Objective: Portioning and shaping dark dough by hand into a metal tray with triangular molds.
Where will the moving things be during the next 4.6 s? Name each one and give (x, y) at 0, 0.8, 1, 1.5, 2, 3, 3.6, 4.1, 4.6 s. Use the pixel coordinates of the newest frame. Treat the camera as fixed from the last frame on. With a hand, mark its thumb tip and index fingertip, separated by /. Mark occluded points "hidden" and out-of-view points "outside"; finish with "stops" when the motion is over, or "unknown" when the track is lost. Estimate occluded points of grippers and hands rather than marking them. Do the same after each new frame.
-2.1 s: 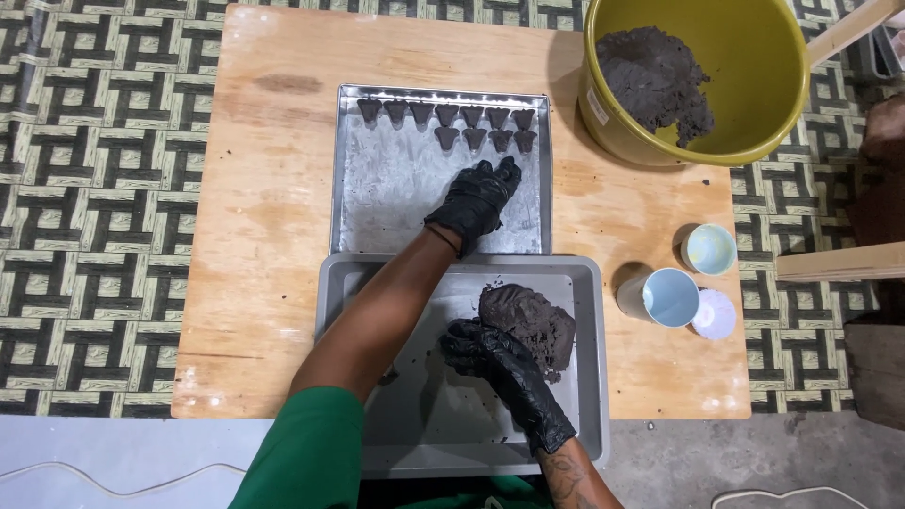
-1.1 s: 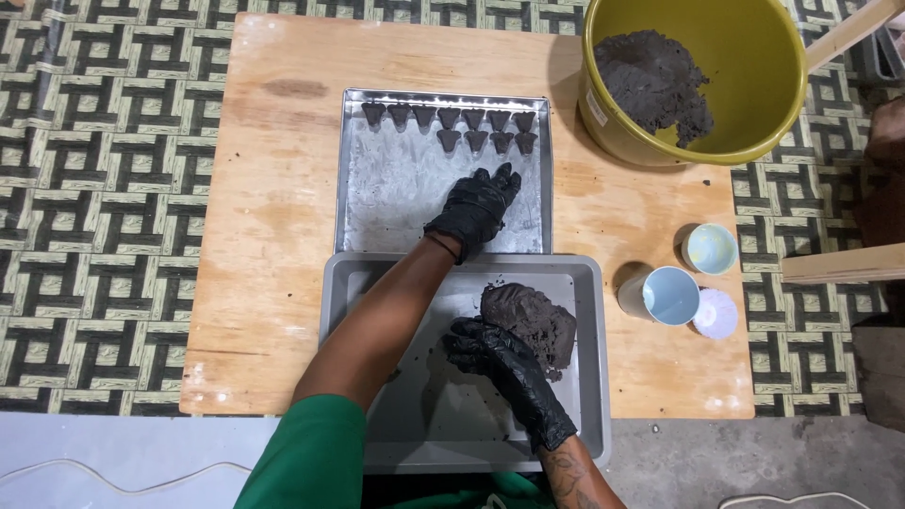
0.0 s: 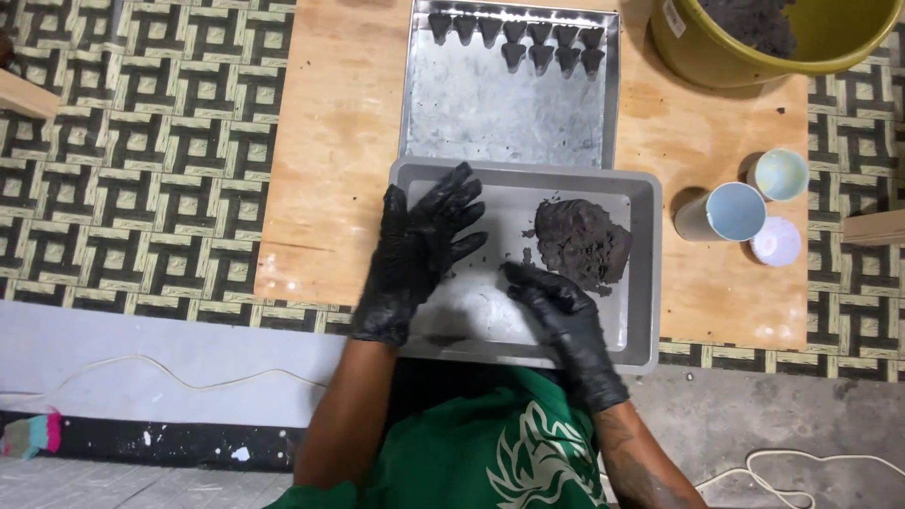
left hand: (396, 184)/(464, 169) (384, 181)/(422, 154) (384, 182)/(434, 145) (405, 197)/(418, 158) (510, 337)/(515, 306) (529, 335)/(508, 352) (541, 299)/(528, 296) (546, 275)/(543, 266) (502, 267)/(500, 248)
right hand: (519, 289)/(519, 269) (435, 338)/(465, 295) (460, 339)/(475, 283) (572, 311)/(516, 244) (637, 256)/(550, 191) (645, 267)/(549, 200) (634, 249)/(553, 188) (583, 261)/(532, 207) (495, 271)/(522, 221)

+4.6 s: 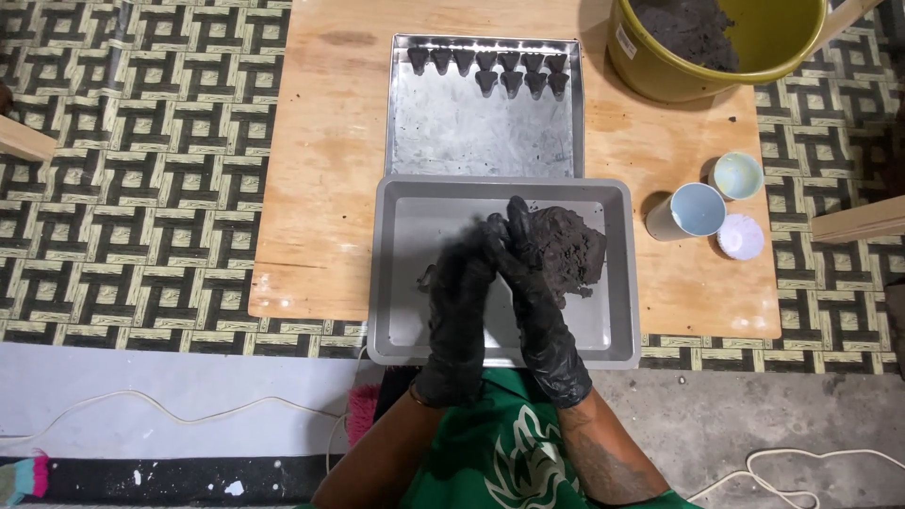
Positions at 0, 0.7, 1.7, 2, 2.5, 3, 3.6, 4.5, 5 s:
small triangular metal cutter: (426, 279) (426, 279) (426, 279) (426, 279) (426, 279) (426, 279) (426, 279) (426, 262) (426, 255)
left hand: (492, 253)/(489, 234) (514, 318)/(503, 283) (524, 317)/(512, 299) (505, 252)/(473, 209) (543, 338)/(534, 302) (523, 317)/(533, 288) (488, 243)/(494, 186) (428, 285)/(443, 243) (429, 258)/(432, 238)
right hand: (487, 260)/(509, 209) (502, 263)/(508, 225) (632, 284)/(529, 228) (616, 288)/(539, 237) (651, 276)/(571, 209) (644, 284)/(557, 214) (528, 259)/(526, 232) (503, 281)/(494, 259) (454, 345)/(437, 313)

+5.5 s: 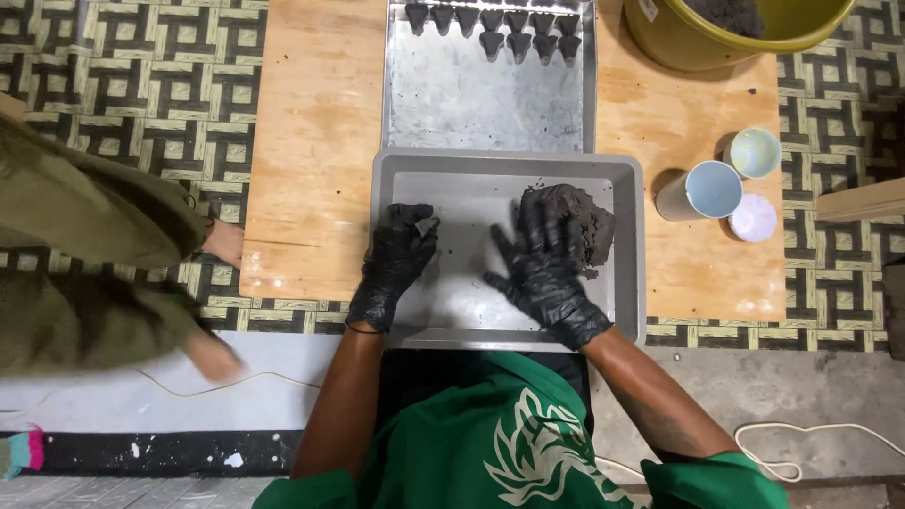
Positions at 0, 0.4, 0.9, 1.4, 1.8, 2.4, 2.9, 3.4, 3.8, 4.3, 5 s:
small triangular metal cutter: (426, 226) (422, 222) (415, 208) (420, 215) (435, 224) (451, 234) (465, 245) (469, 245) (472, 250) (478, 252) (483, 253)
left hand: (430, 233)/(429, 207) (435, 222)/(428, 203) (424, 207)/(412, 188) (431, 211)/(421, 193) (441, 226)/(441, 205) (441, 208)/(443, 207) (450, 255)/(446, 240) (472, 255)/(468, 225) (479, 251)/(471, 222) (479, 264)/(472, 221) (481, 257)/(477, 236)
right hand: (473, 278)/(486, 226) (453, 277)/(467, 209) (415, 261)/(425, 198) (454, 308)/(452, 253) (522, 259)/(520, 218) (538, 263)/(543, 229) (548, 288)/(557, 254) (529, 279)/(540, 253) (524, 274)/(532, 246) (489, 262)/(486, 237) (491, 247)/(490, 240)

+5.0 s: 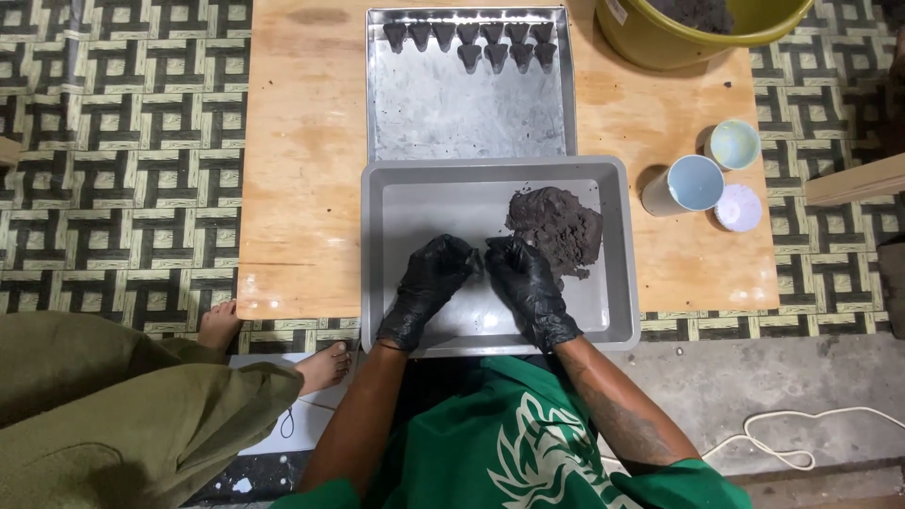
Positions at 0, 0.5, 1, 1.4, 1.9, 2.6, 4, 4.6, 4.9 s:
small triangular metal cutter: (475, 260) (467, 263) (469, 258) (467, 260) (468, 253) (458, 256) (451, 260) (471, 262) (444, 250)
left hand: (473, 264)/(468, 244) (466, 263)/(460, 235) (475, 260)/(470, 248) (479, 265)/(472, 252) (469, 260)/(463, 250) (461, 275)/(441, 231) (458, 257)/(456, 237) (467, 262)/(466, 230) (445, 245)/(439, 222)
right hand: (481, 253)/(480, 247) (471, 269)/(470, 253) (465, 267)/(467, 247) (470, 266)/(468, 253) (474, 261)/(474, 247) (491, 259)/(495, 239) (449, 267)/(456, 253) (477, 257)/(477, 247) (519, 247)/(522, 234)

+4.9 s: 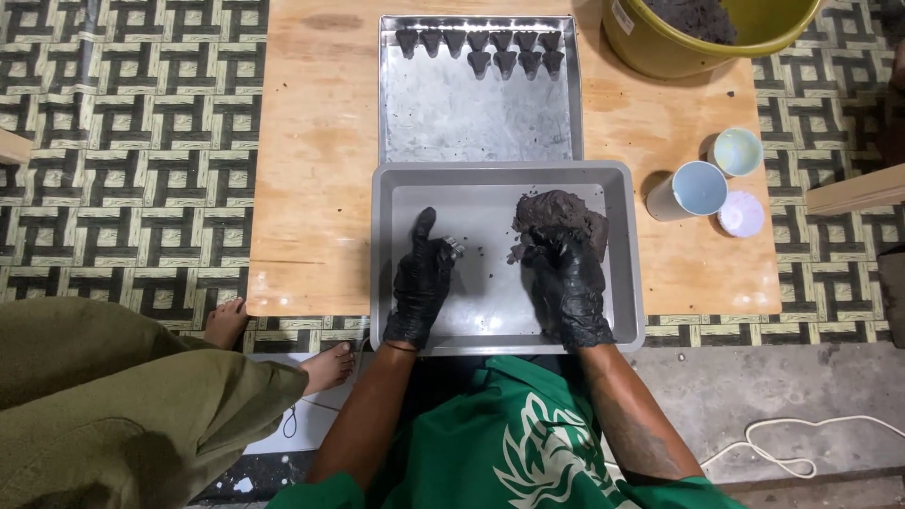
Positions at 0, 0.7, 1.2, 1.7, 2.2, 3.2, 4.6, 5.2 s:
left hand: (454, 244)/(448, 221) (441, 252)/(420, 223) (431, 245)/(414, 218) (430, 247)/(418, 220) (431, 247)/(420, 221) (448, 245)/(435, 242) (455, 238)/(432, 237) (453, 245)/(440, 239)
right hand: (527, 247)/(530, 234) (516, 271)/(520, 248) (498, 265)/(505, 240) (502, 273)/(501, 263) (535, 252)/(528, 247) (495, 282)/(500, 240) (461, 234)/(460, 226) (465, 306)/(455, 299)

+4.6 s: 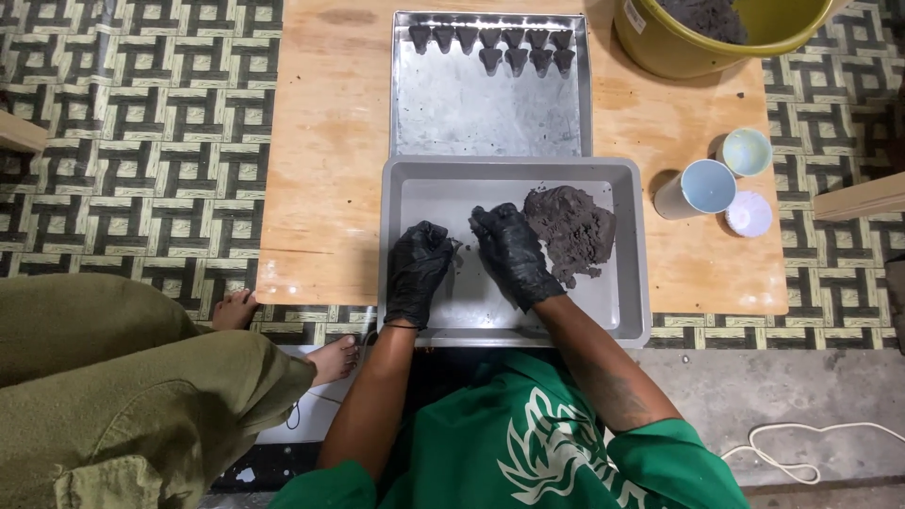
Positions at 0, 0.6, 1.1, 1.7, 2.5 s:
right hand: (469, 226)/(468, 219) (472, 297)/(462, 290) (524, 236)/(517, 237) (525, 242)/(507, 236) (553, 232)/(536, 234)

